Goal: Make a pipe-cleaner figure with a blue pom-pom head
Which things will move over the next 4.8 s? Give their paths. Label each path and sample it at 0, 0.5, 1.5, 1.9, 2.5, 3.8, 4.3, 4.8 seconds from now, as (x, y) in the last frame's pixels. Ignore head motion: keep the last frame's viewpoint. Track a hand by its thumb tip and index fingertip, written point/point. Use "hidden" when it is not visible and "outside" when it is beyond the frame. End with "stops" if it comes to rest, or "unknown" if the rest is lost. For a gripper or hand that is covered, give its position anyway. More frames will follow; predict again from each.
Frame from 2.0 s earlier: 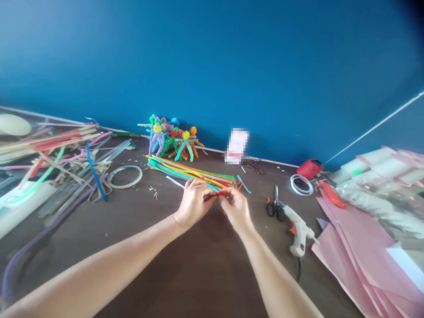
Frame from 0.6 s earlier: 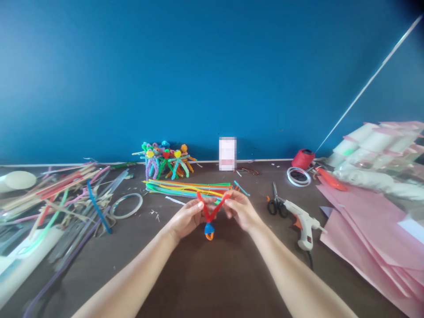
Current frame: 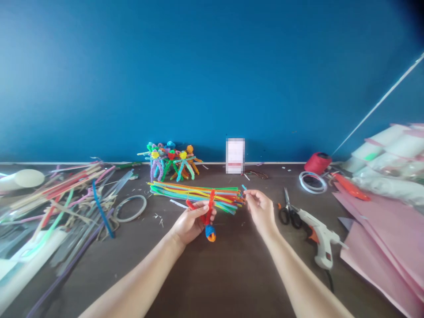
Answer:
red pipe-cleaner figure with blue head: (208, 220) (211, 213) (214, 212) (215, 212) (210, 215) (210, 223) stops
long red pipe cleaner: hidden (215, 194) (218, 194) (246, 190) (285, 182) (266, 247) (259, 240) (245, 229)
white hot glue gun: (322, 237) (322, 237) (322, 237) (322, 237) (322, 237) (318, 230) (287, 214) (256, 207)
left hand: (209, 206)/(212, 204) (213, 203)/(214, 198) (219, 203)/(217, 200) (220, 203)/(217, 200) (214, 206)/(215, 200) (217, 210)/(216, 208) (215, 208)/(217, 207) (215, 209)/(218, 211)
right hand: (247, 194)/(244, 194) (237, 196)/(236, 198) (239, 198)/(239, 203) (288, 181)/(289, 183) (255, 194)/(252, 189) (319, 241)/(328, 252) (287, 232)/(295, 223) (256, 221)/(263, 212)

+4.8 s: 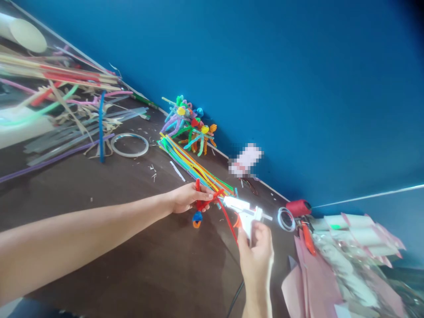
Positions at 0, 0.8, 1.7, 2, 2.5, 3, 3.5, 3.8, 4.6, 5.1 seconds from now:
red pipe-cleaner figure with blue head: (200, 205) (200, 204) (201, 213) (204, 216) (204, 219) (205, 219) (205, 222) (202, 224) (223, 242) (217, 230)
long red pipe cleaner: (231, 228) (239, 244) (211, 271) (234, 272) (245, 272) (236, 266) (238, 268) (233, 271) (254, 215) (276, 227)
white hot glue gun: (246, 215) (275, 244) (287, 272) stops
left hand: (214, 197)/(214, 199) (215, 197)/(212, 198) (214, 205)/(215, 206) (218, 211)/(218, 211) (217, 208)/(216, 209) (221, 213)/(217, 213) (224, 218)/(219, 220) (220, 221)/(215, 225) (233, 249)/(230, 254) (231, 221)/(226, 223)
right hand: (243, 227)/(251, 223) (270, 251)/(273, 248) (220, 221)/(217, 208) (226, 223)/(222, 217) (232, 223)/(228, 220) (231, 223)/(226, 211) (233, 224)/(224, 218) (230, 223)/(223, 226) (237, 245)/(236, 240) (235, 221)/(233, 225)

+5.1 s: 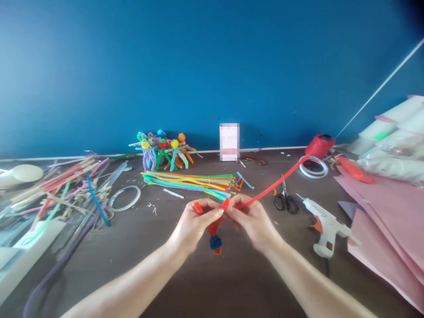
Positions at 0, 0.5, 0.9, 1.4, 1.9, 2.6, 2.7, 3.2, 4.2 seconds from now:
long red pipe cleaner: (273, 187) (312, 216) (302, 254) (312, 212) (311, 245) (313, 245) (313, 247) (304, 254) (306, 237)
left hand: (224, 209)/(223, 214) (220, 204)/(219, 206) (220, 206)/(216, 210) (221, 209)/(220, 211) (218, 207)/(218, 207) (222, 206)/(216, 204) (223, 206)/(217, 206) (223, 208)/(220, 209) (220, 207)/(222, 209)
right hand: (227, 208)/(231, 212) (228, 209)/(225, 211) (225, 212)/(221, 215) (227, 211)/(223, 214) (227, 212)/(221, 213) (228, 210)/(221, 212) (227, 212)/(221, 215) (225, 210)/(223, 209) (228, 205)/(230, 209)

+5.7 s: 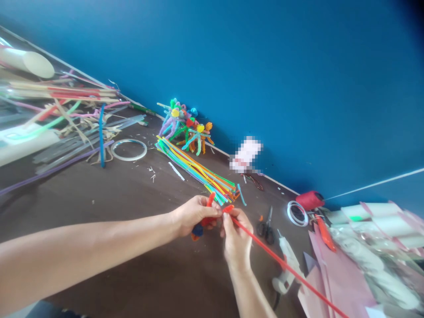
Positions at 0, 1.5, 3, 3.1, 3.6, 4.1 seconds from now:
red pipe-cleaner figure with blue head: (207, 220) (215, 225) (214, 215) (213, 218) (208, 211) (207, 214)
long red pipe cleaner: (284, 264) (250, 195) (293, 222) (270, 177) (260, 202) (271, 193)
left hand: (225, 211)/(219, 213) (217, 230)/(221, 233) (213, 217)/(218, 218) (214, 221)/(217, 223) (213, 215)/(220, 209) (209, 216)/(220, 218)
right hand: (226, 213)/(225, 215) (225, 223)/(228, 222) (226, 219)/(221, 218) (224, 217)/(223, 217) (229, 215)/(231, 215) (230, 217)/(231, 216)

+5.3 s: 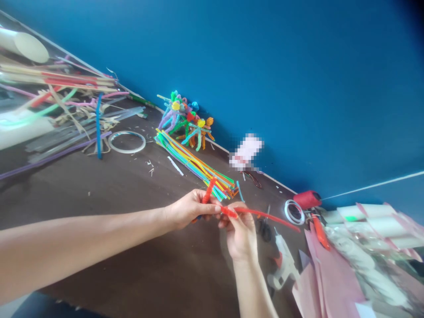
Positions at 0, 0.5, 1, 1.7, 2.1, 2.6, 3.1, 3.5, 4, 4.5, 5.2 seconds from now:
red pipe-cleaner figure with blue head: (209, 205) (207, 197) (209, 202) (211, 209) (211, 208) (207, 195) (212, 214) (208, 202) (207, 199) (210, 205) (209, 198)
long red pipe cleaner: (265, 216) (235, 257) (248, 181) (248, 204) (239, 195) (249, 254) (247, 195) (265, 219) (258, 250) (257, 246) (256, 241)
left hand: (222, 210)/(220, 212) (217, 202)/(216, 204) unknown
right hand: (230, 208)/(229, 211) (220, 215)/(217, 207) (218, 218)/(219, 218) (225, 209)/(226, 209) (225, 209)/(226, 210) (219, 211)/(215, 204) (224, 212)/(224, 214) (226, 207)/(225, 213) (226, 212)/(220, 215) unknown

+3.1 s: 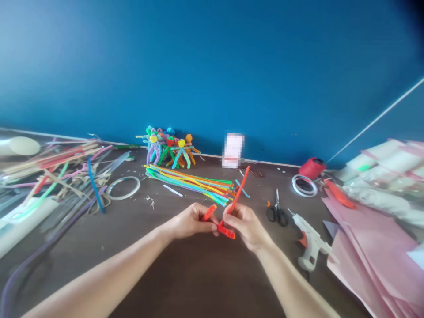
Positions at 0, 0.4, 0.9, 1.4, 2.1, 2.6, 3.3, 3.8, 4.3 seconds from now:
red pipe-cleaner figure with blue head: (213, 222) (207, 212) (206, 209) (212, 214) (208, 208) (209, 219) (214, 220) (213, 215) (211, 208)
long red pipe cleaner: (239, 191) (264, 207) (267, 238) (265, 235) (264, 230) (240, 203) (247, 195) (252, 201) (244, 247)
left hand: (218, 229)/(220, 232) (217, 207)/(215, 211) (216, 206)/(213, 210) (220, 225)/(220, 228) (217, 208)/(216, 212) (218, 224)/(216, 228) (220, 223)/(220, 224) (219, 214)/(217, 217) (215, 211)/(213, 214)

